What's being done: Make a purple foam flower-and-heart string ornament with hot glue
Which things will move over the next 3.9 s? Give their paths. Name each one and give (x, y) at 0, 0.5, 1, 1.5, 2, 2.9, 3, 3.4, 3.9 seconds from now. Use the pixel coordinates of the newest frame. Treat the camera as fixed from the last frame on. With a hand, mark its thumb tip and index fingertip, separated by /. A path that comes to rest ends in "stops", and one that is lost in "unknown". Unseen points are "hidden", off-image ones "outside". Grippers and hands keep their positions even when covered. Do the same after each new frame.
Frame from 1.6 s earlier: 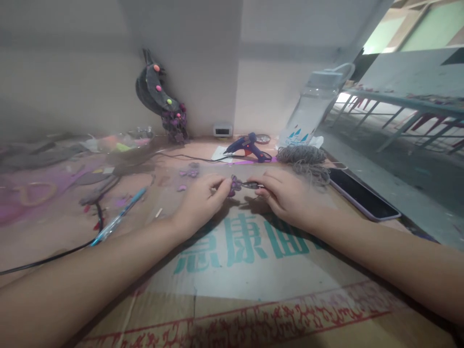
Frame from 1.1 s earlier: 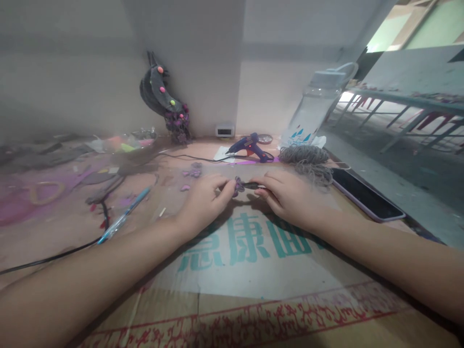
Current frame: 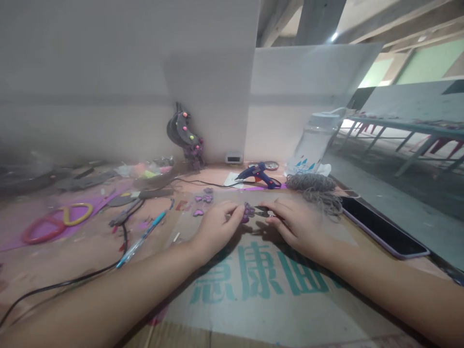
purple foam flower: (248, 212) (248, 212) (246, 212) (251, 212) (252, 212) (257, 219) (257, 219) (252, 216) (251, 215)
small black thread snips: (265, 212) (264, 213) (259, 214) (273, 208) (282, 213) (278, 218) (279, 219) (267, 209) (264, 212)
left hand: (244, 206)/(243, 222) (244, 207)/(243, 223) (245, 208)/(244, 224) (248, 209)/(246, 224) (249, 210)/(248, 222) (254, 220)/(247, 228) (254, 222)/(250, 230) (250, 215)/(245, 226) (248, 214)/(241, 226)
right hand: (268, 215)/(260, 208) (269, 217)/(259, 210) (267, 218)/(258, 213) (271, 215)/(263, 203) (267, 215)/(263, 206) (265, 218)/(265, 225) (265, 219)/(264, 224) (269, 213)/(257, 203) (266, 216)/(258, 209)

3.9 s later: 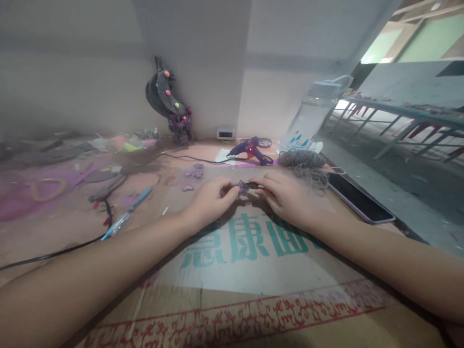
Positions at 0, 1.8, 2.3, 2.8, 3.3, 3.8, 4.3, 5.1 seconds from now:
purple foam flower: (243, 189) (250, 193) (246, 199) (246, 201) (245, 201) (247, 196) (248, 206) (241, 195)
small black thread snips: (255, 186) (266, 191) (263, 197) (261, 200) (261, 200) (269, 195) (266, 197) (252, 192)
scissors with yellow and orange handles: (36, 191) (36, 191) (56, 181) (20, 143) (161, 177) stops
left hand: (239, 188)/(232, 199) (119, 147)/(112, 139) (59, 181)/(47, 175) (47, 144)/(31, 145) (165, 183)/(160, 167) (240, 185)/(243, 185) (243, 198)/(239, 211) (235, 192)/(231, 206)
right hand: (257, 190)/(250, 183) (256, 193)/(253, 195) (257, 199)/(249, 201) (255, 203)/(248, 204) (257, 203)/(247, 204) (254, 195)/(252, 198) (250, 198)/(252, 204) (257, 196)/(248, 187)

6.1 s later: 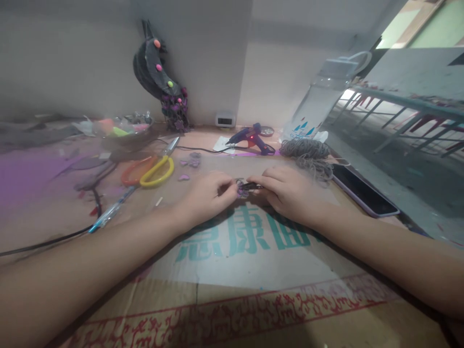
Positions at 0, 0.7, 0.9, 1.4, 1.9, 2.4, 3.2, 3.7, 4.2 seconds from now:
small black thread snips: (252, 187) (253, 184) (257, 178) (254, 183) (253, 184) (252, 184) (253, 186) (254, 184) (269, 187)

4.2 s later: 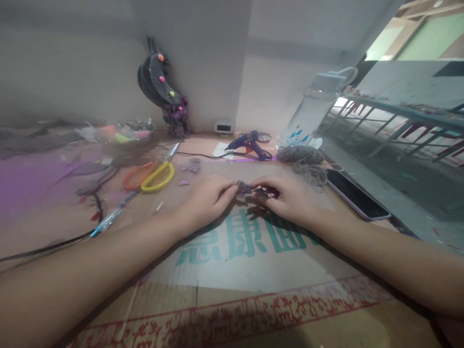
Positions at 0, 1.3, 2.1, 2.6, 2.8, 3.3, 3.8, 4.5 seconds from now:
purple foam flower: (243, 189) (244, 197) (247, 198) (244, 192) (243, 193) stops
small black thread snips: (267, 191) (265, 200) (268, 200) (263, 182) (256, 184) (252, 189) stops
left hand: (237, 188)/(233, 198) (241, 193)/(237, 207) (246, 198)/(248, 189) (239, 192)/(239, 196) (237, 192)/(239, 195) (236, 190)/(236, 194) (236, 191)/(237, 197) (237, 191)/(238, 197)
right hand: (254, 194)/(249, 190) (251, 199)/(243, 198) (250, 200)/(250, 203) (258, 189)/(251, 184) (254, 190)/(245, 185) (253, 192)/(244, 188) stops

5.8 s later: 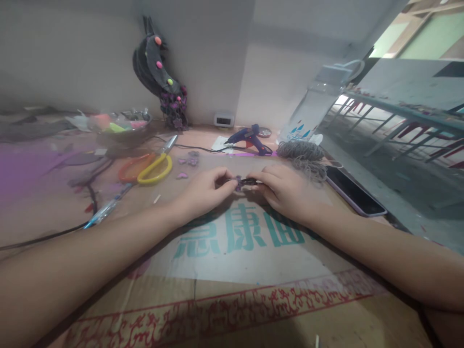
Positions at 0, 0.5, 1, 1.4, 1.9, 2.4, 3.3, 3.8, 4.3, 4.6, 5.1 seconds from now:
small black thread snips: (250, 181) (251, 182) (250, 182) (251, 182) (250, 182) (251, 183) (254, 179) (264, 186) (268, 188) (266, 175) (254, 180)
left hand: (237, 182)/(234, 189) (238, 183)/(233, 190) (238, 183)/(234, 189) (238, 183)/(234, 190) (239, 183)/(236, 190) (239, 185)/(237, 192) (238, 181)/(237, 189) (241, 183)/(240, 190) (243, 193)/(241, 196) (240, 184)/(233, 191) (237, 182)/(230, 190)
right hand: (254, 184)/(248, 179) (254, 183)/(248, 181) (255, 183)/(248, 181) (253, 184)/(246, 180) (252, 186)/(246, 179) (251, 188)/(246, 181) (254, 184)/(247, 175) (257, 189)/(249, 185) (255, 189)/(250, 192) (265, 181)/(250, 168) (257, 183)/(248, 178)

